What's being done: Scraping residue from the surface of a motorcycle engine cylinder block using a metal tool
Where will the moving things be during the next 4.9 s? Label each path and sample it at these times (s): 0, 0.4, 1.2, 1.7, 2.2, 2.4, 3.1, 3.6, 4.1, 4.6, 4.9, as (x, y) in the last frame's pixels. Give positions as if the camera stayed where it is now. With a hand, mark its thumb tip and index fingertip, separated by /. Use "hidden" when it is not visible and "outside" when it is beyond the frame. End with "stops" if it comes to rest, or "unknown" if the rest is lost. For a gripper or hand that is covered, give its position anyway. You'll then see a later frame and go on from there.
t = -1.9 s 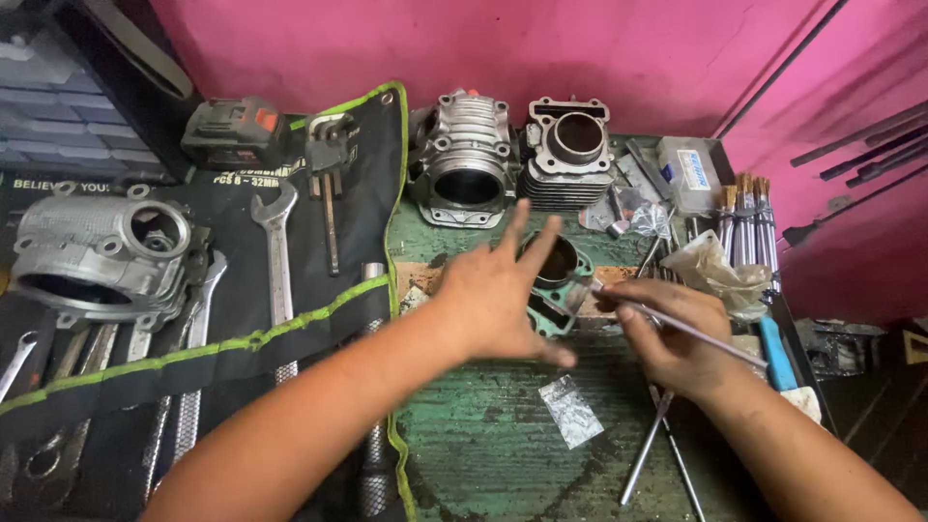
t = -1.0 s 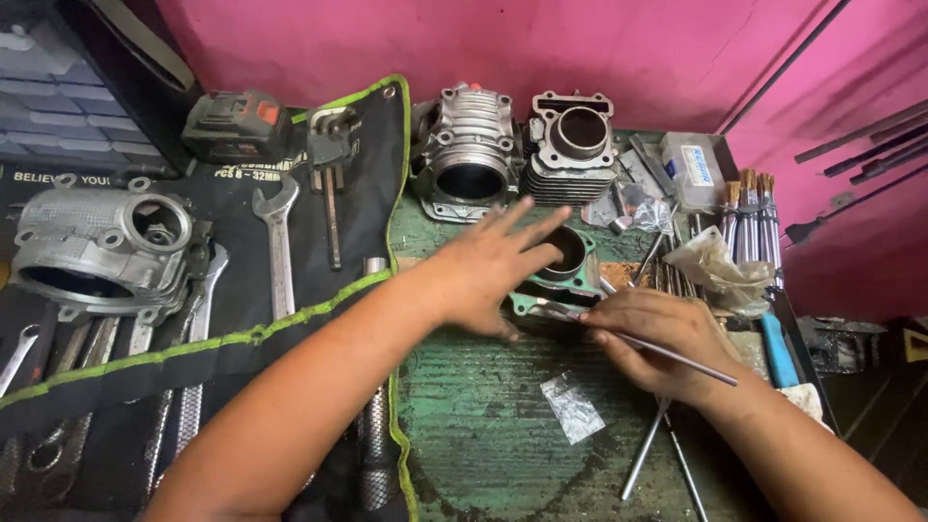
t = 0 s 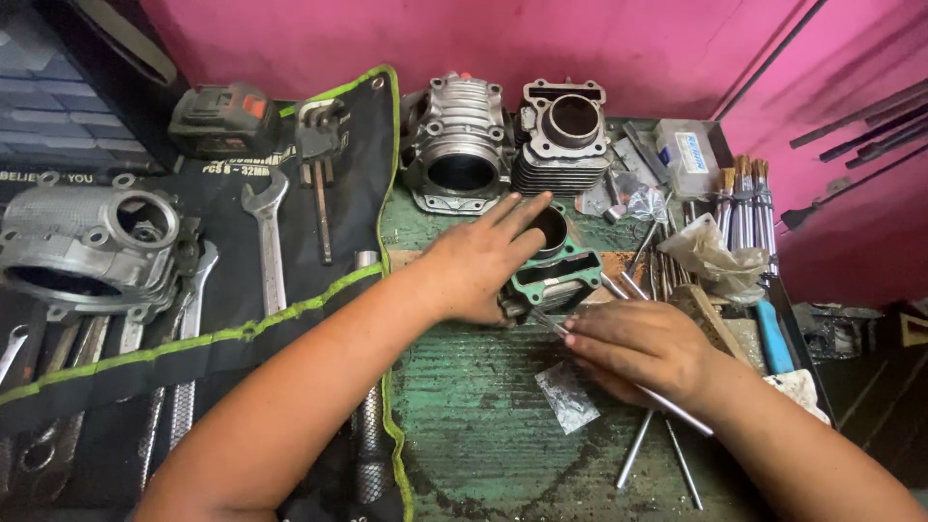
thin metal scraping tool: (624, 373) (611, 366) (663, 320) (648, 327) (647, 327) (642, 337) (659, 318) (647, 336) (660, 319) (654, 336) (646, 346)
left hand: (496, 326)/(527, 248) (501, 330)/(530, 247) (532, 334)/(530, 243) (529, 341)/(544, 241) (526, 346)/(558, 232) (525, 346)/(557, 235) stops
right hand: (573, 356)/(563, 350) (576, 350)/(564, 341) (614, 293)/(610, 288) (601, 303)/(601, 289) (606, 315)/(596, 298) (606, 327)/(603, 305) (608, 302)/(608, 296) (595, 322)/(592, 313) (608, 300)/(608, 290) (600, 324)/(599, 314) (590, 329)/(591, 320)

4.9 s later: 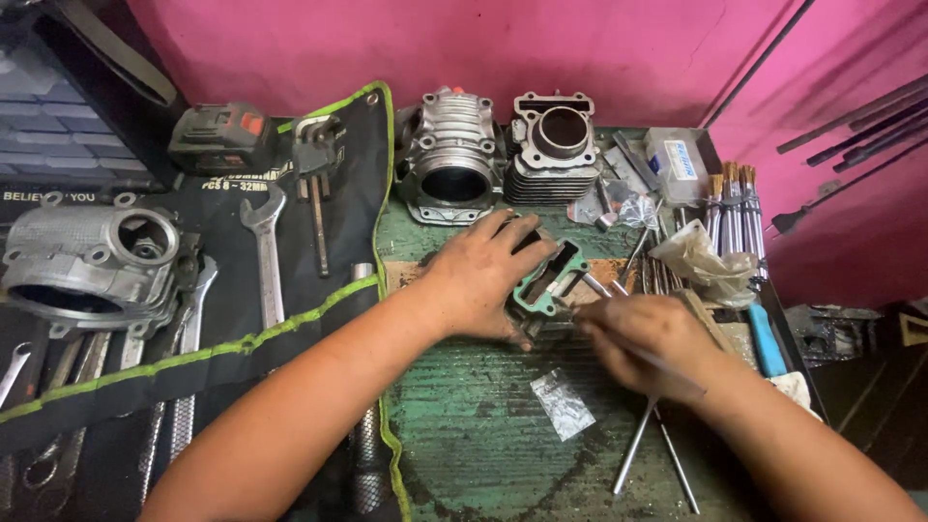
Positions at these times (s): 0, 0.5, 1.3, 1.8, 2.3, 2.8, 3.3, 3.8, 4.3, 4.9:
thin metal scraping tool: (638, 351) (649, 321) (626, 323) (620, 309) (622, 301) (613, 326) (624, 331) (643, 317) (649, 329) (670, 315)
left hand: (520, 353)/(547, 249) (524, 354)/(551, 237) (521, 354)/(555, 229) (521, 353)/(556, 230) (527, 354)/(554, 228) (531, 354)/(555, 228) (528, 354)/(554, 231) (528, 355)/(553, 234) (536, 365)/(551, 239) (542, 318)/(515, 231)
right hand: (583, 336)/(584, 327) (596, 299)/(589, 278) (575, 303)/(570, 286) (577, 293)/(571, 274) (580, 283)/(578, 266) (569, 308)/(567, 292) (572, 313)/(565, 297) (596, 292)/(595, 285) (598, 299)/(601, 292) (624, 286)/(616, 277)

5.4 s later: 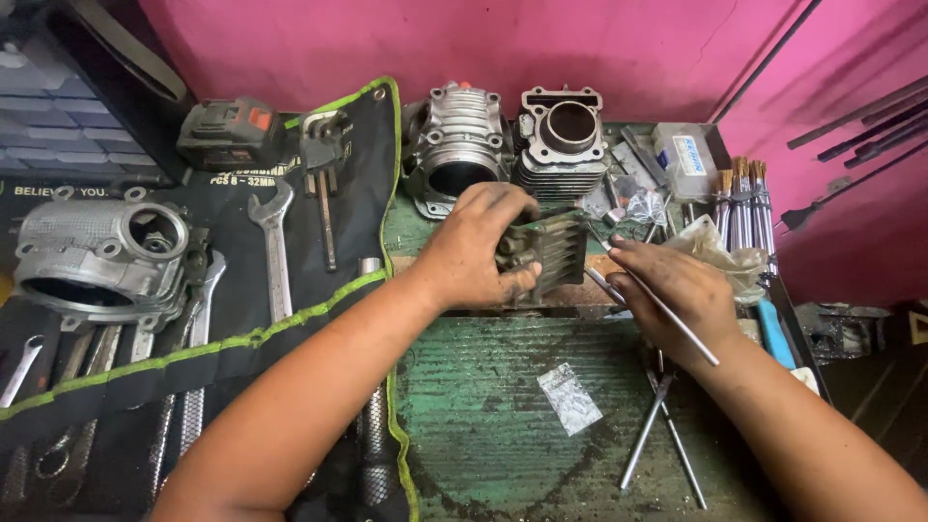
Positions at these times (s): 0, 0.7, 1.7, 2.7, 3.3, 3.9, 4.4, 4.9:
thin metal scraping tool: (657, 300) (624, 343) (615, 364) (621, 359) (615, 376) (621, 366) stops
left hand: (536, 274)/(534, 210) (543, 265)/(544, 211) (546, 261)/(560, 225) (545, 252)/(557, 215) stops
right hand: (615, 275)/(613, 256) (596, 314)/(588, 305) (594, 329)/(579, 316) (603, 324)/(585, 310) (591, 344)/(578, 334) (602, 334)/(583, 322) (592, 354)/(572, 342) (586, 339)/(570, 330)

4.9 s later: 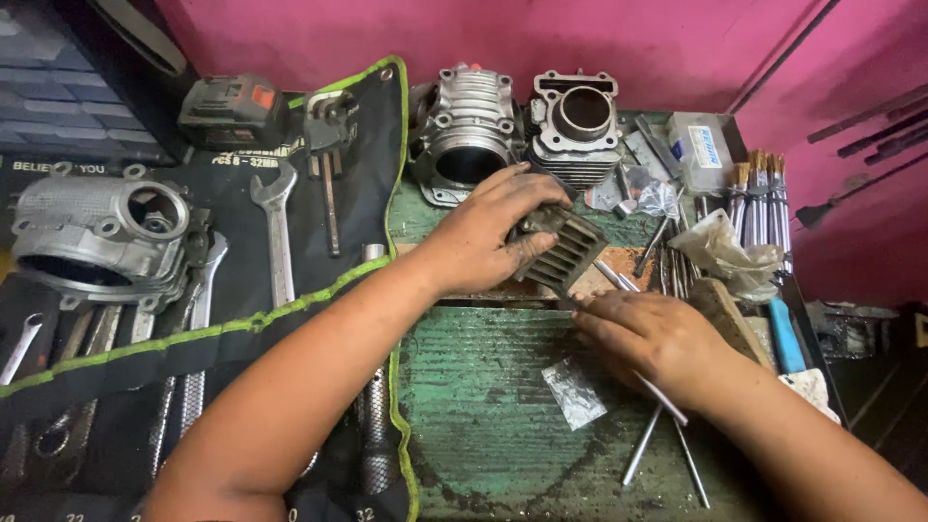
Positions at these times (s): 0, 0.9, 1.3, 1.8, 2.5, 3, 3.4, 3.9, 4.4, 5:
dark finned cylinder block with green gasket: (551, 244) (552, 245) (557, 242) (558, 256) (555, 255) (553, 256) (562, 260) (558, 244) (564, 256) (560, 256)
thin metal scraping tool: (628, 362) (629, 370) (634, 370) (631, 345) (629, 383) (638, 385) (648, 395) (670, 320) (677, 348) (666, 357)
left hand: (558, 240)/(568, 200) (558, 239)/(570, 199) (560, 235)/(576, 194) (550, 342)/(585, 204) (542, 279)/(565, 203) (528, 294)/(566, 203) (530, 294)/(582, 214) (516, 252)/(548, 186) (540, 277)/(564, 209) (535, 281)/(562, 211)
right hand: (594, 334)/(578, 323) (592, 339)/(578, 328) (586, 342)/(579, 321) (603, 317)/(590, 299) (586, 341)/(576, 330) (584, 344)/(578, 334) (591, 347)/(584, 340) (626, 286)/(621, 274) (632, 312)/(631, 299) (618, 314)/(624, 297)

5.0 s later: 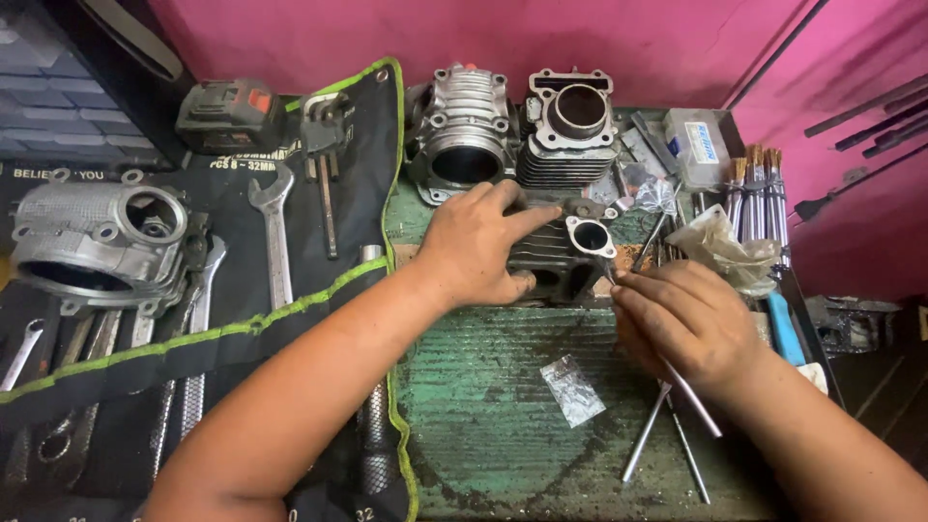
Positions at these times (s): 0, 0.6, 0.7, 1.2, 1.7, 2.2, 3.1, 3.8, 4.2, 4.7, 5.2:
thin metal scraping tool: (661, 352) (689, 313) (689, 309) (664, 311) (671, 299) (675, 296) (709, 289) (694, 293) (688, 297) (712, 282) (675, 284)
left hand: (531, 279)/(557, 208) (528, 276)/(564, 211) (528, 277)/(564, 212) (520, 275)/(562, 218) (522, 267)/(569, 215) (520, 267)/(568, 218) (516, 257)/(574, 215) (550, 282)/(575, 218) (563, 279)/(559, 225) (577, 286)/(555, 228) (553, 259)/(547, 235)
right hand: (612, 310)/(618, 293) (640, 277)/(646, 247) (624, 282)/(633, 260) (613, 282)/(610, 273) (606, 272)/(606, 263) (605, 272)/(605, 262) (624, 263)/(627, 255) (626, 276)/(628, 270) (624, 268)/(629, 256) (637, 249)/(638, 243) (620, 254)/(626, 241)

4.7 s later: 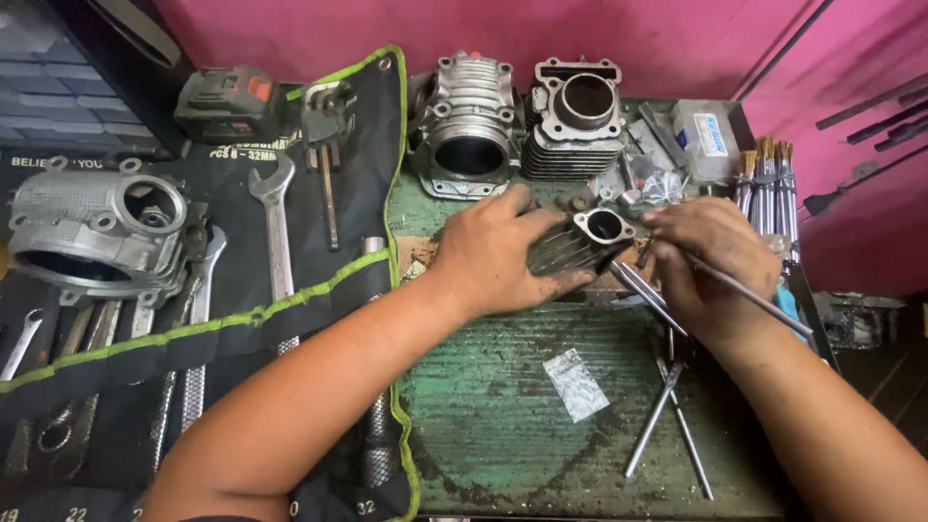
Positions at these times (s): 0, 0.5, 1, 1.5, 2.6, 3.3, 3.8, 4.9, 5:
dark finned cylinder block with green gasket: (566, 246) (563, 261) (560, 259) (564, 255) (567, 268) stops
thin metal scraping tool: (721, 278) (683, 280) (675, 277) (680, 275) (683, 266) (677, 272) (690, 286) (697, 288) (699, 290)
left hand: (582, 282)/(560, 222) (558, 254)/(551, 229) (568, 271)/(561, 195) (571, 327)/(582, 194) (603, 315)/(577, 185) (603, 321)/(565, 182) (568, 324)/(587, 197) (573, 332)/(579, 202) (564, 325)/(566, 207)
right hand: (644, 244)/(645, 237) (626, 249)/(633, 236) (618, 256)/(623, 239) (618, 247)/(624, 233) (616, 235)/(619, 226) (610, 245)/(608, 243) (621, 263)/(623, 241) (626, 265)/(622, 261) (623, 264)/(618, 257)

